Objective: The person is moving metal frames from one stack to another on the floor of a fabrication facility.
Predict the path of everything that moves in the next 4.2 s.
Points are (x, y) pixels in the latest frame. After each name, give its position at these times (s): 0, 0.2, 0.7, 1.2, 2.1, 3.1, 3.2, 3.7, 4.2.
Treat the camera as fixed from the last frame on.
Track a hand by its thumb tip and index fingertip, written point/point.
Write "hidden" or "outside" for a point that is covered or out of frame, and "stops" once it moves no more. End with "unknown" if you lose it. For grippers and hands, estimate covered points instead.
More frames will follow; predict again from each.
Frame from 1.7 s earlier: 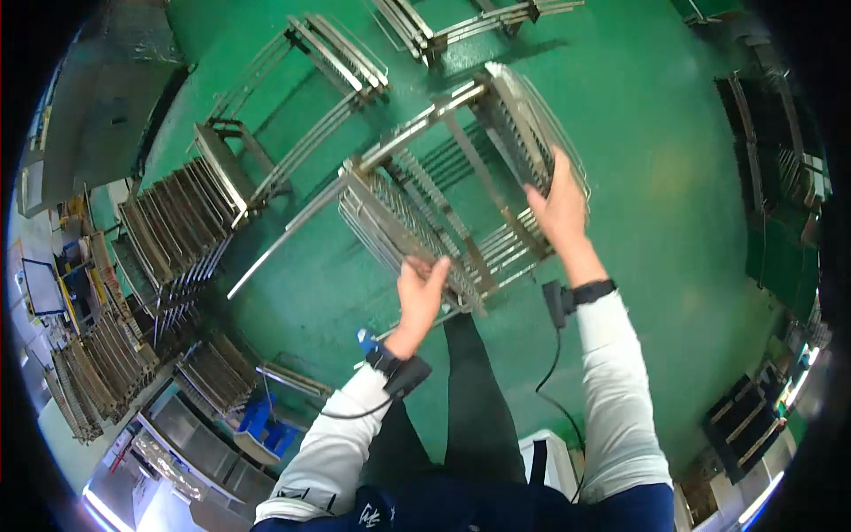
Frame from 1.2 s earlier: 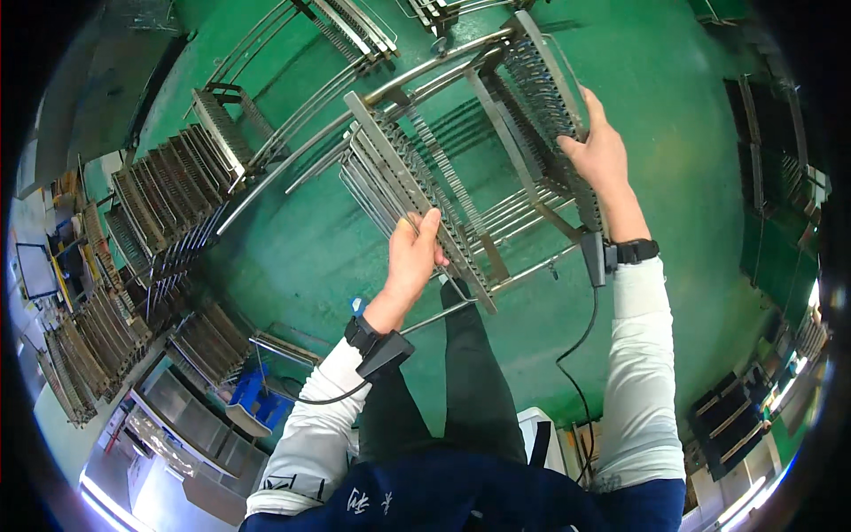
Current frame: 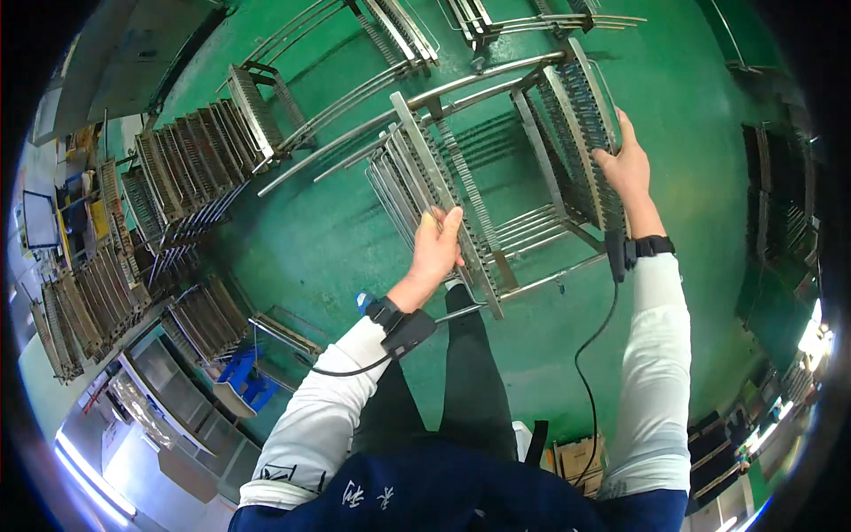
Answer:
metal rack frame with toothed side plates: (512, 180) (489, 176) (500, 174) stops
left hand: (459, 211)/(450, 225) (429, 203)/(425, 218) (448, 203)/(444, 218) (421, 188)/(400, 193) (451, 202)/(400, 190) (448, 206)/(396, 190) (448, 206)/(397, 190) (444, 201)/(397, 191) (427, 204)/(393, 197)
right hand: (601, 154)/(620, 109) (570, 151)/(586, 105) (567, 157)/(587, 119) (566, 163)/(591, 130) (437, 161)/(434, 184) (556, 147)/(558, 108) (563, 144)/(577, 106) (564, 141)/(576, 104) (555, 147)/(564, 106)

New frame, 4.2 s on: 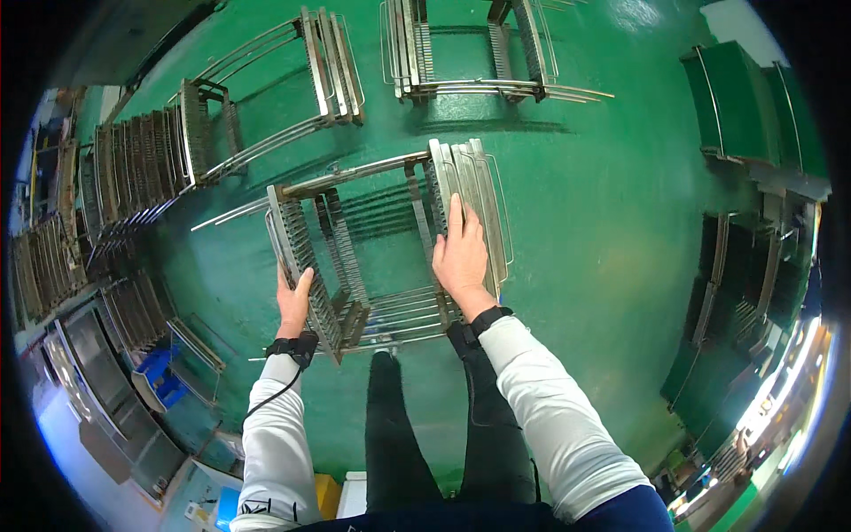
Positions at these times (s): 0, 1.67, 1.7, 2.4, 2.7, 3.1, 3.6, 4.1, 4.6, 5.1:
metal rack frame with toothed side plates: (375, 253) (384, 249) (385, 249) (374, 246) (378, 254) (352, 225) stops
left hand: (310, 270)/(285, 255) (334, 281)/(295, 261) (334, 282)/(296, 261) (245, 273)/(249, 265) (197, 248)/(200, 250) (184, 183)/(187, 184) (198, 139)/(195, 143) (196, 94)/(190, 84) (225, 63)/(217, 72) (197, 77)/(196, 83)
right hand: (444, 238)/(461, 196) (475, 259)/(483, 217) (475, 260)/(484, 218) (329, 269)/(366, 248) (333, 274)/(370, 259) (314, 159)/(318, 170) (245, 181)/(240, 194) (244, 191)/(249, 198) (243, 190)/(248, 192) (306, 91)/(316, 80)

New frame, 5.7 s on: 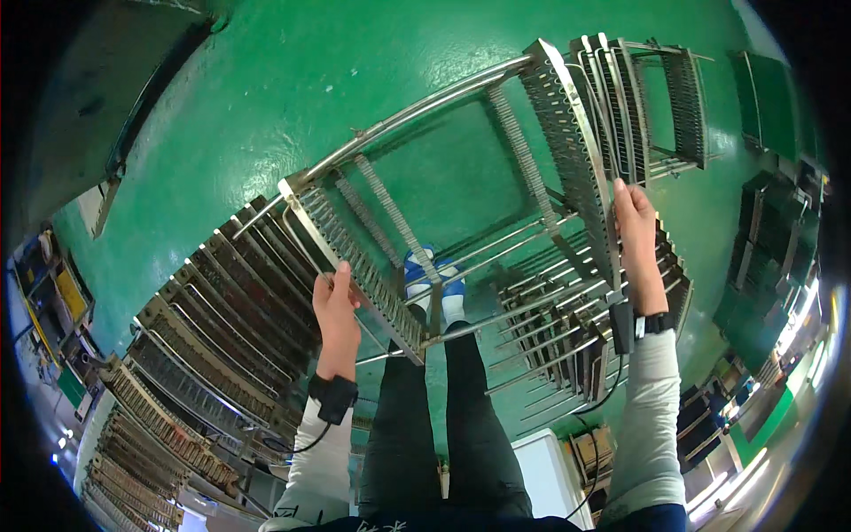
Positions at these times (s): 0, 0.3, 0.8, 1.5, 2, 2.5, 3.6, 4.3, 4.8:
adjustable metal rack frame with wire handles: (459, 213) (522, 253) (648, 364) (627, 377) (510, 424) (402, 434) (378, 346) (394, 344) (388, 343)
left hand: (341, 263)/(341, 283) (358, 293)/(359, 316) (584, 416)/(583, 416) (575, 437)/(556, 437) (436, 466)/(416, 464) (344, 470)/(332, 470) (341, 392)/(332, 396) (359, 385)/(347, 386) (356, 386)/(344, 390)
right hand: (618, 182)/(615, 205) (705, 270)/(690, 294) (758, 411)/(742, 423) (712, 425)/(701, 432) (605, 491)/(604, 499) (460, 501)/(472, 509) (423, 347)/(430, 354) (399, 361)/(391, 349) (394, 340)/(403, 332)

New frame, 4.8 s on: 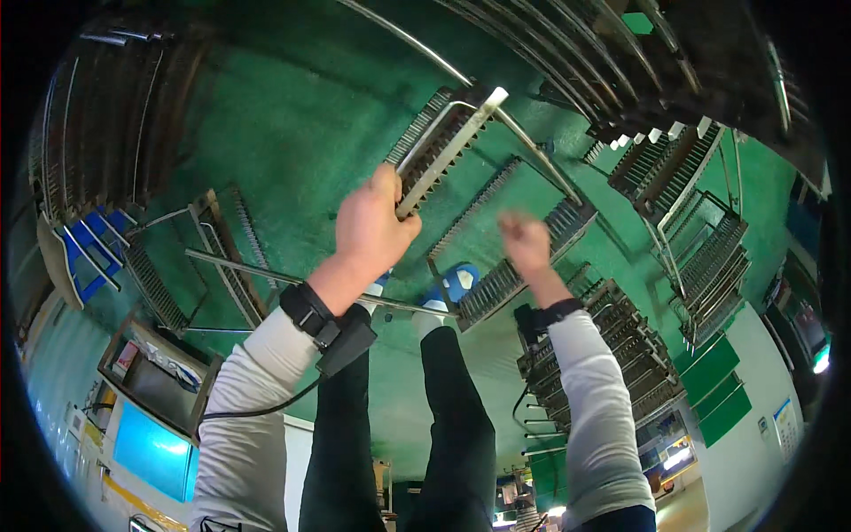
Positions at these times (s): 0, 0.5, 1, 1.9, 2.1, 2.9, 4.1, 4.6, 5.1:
adjustable metal rack frame with wire handles: (485, 210) (475, 215) (446, 216) (448, 213) (443, 201) (395, 181) (394, 188) (376, 194) (390, 190)
left hand: (414, 213)/(393, 195) (406, 211)/(386, 193) (382, 178)/(356, 156) (354, 213)/(326, 194) (362, 185)/(338, 159) (256, 152)/(235, 146) (242, 164)/(221, 155) (242, 167)/(221, 153) (249, 172)/(231, 162)
right hand: (502, 216)/(510, 220) (549, 149)/(548, 137) (543, 135)/(533, 126) (470, 262)/(470, 256) (464, 269)/(464, 262) (496, 270)/(494, 262) (509, 255)/(516, 266) (505, 269)/(510, 278) (514, 269)/(520, 275)

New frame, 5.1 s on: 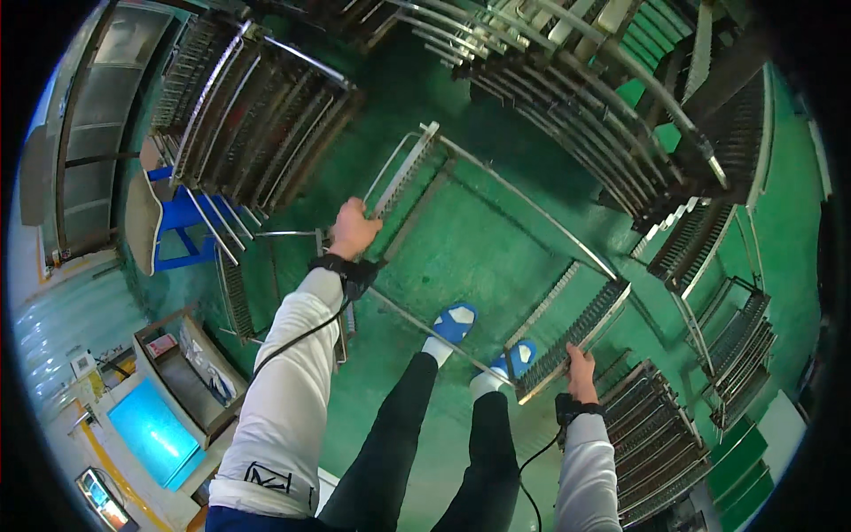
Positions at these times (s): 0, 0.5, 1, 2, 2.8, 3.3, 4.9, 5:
metal rack frame with rusty toothed plates: hidden (639, 9) (639, 9) outside (489, 332) (518, 320) (470, 277) (481, 278)
left hand: (377, 222)/(362, 210) (377, 204)/(364, 183) outside unknown

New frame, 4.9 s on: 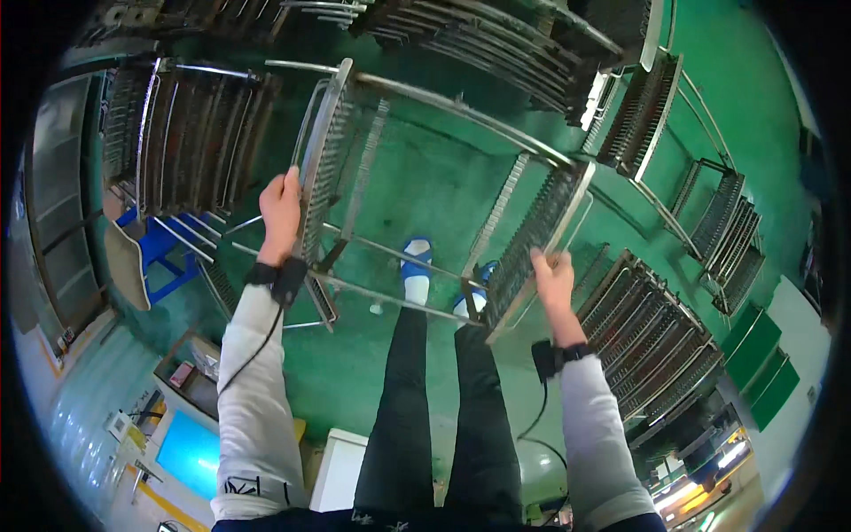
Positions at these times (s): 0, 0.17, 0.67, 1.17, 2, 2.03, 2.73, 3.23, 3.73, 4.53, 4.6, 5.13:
metal rack frame with rusty toothed plates: (432, 206) (443, 204) (437, 187) (432, 185) (422, 187) (426, 187) (440, 262) (461, 349) (435, 390) (406, 345) stops
left hand: (302, 165)/(304, 190) (317, 144)/(317, 163) (305, 127)/(299, 154) (298, 138)/(292, 165) (273, 148)/(269, 182) (267, 152)/(264, 187) (237, 269)/(246, 301) (290, 423)/(304, 439) (344, 429)/(352, 439) (349, 384)/(356, 389) (351, 379)/(359, 385) (337, 370)/(335, 369)
right hand: (540, 249)/(553, 265) (542, 233)/(553, 248) (547, 231)/(556, 245) (555, 246)/(562, 259) (556, 244)/(563, 253) (558, 244)/(565, 253) (592, 293)/(594, 291) (582, 327)/(592, 330) (534, 354)/(551, 353) (471, 311)/(487, 301) (478, 307)/(494, 298) (491, 313)/(505, 303)

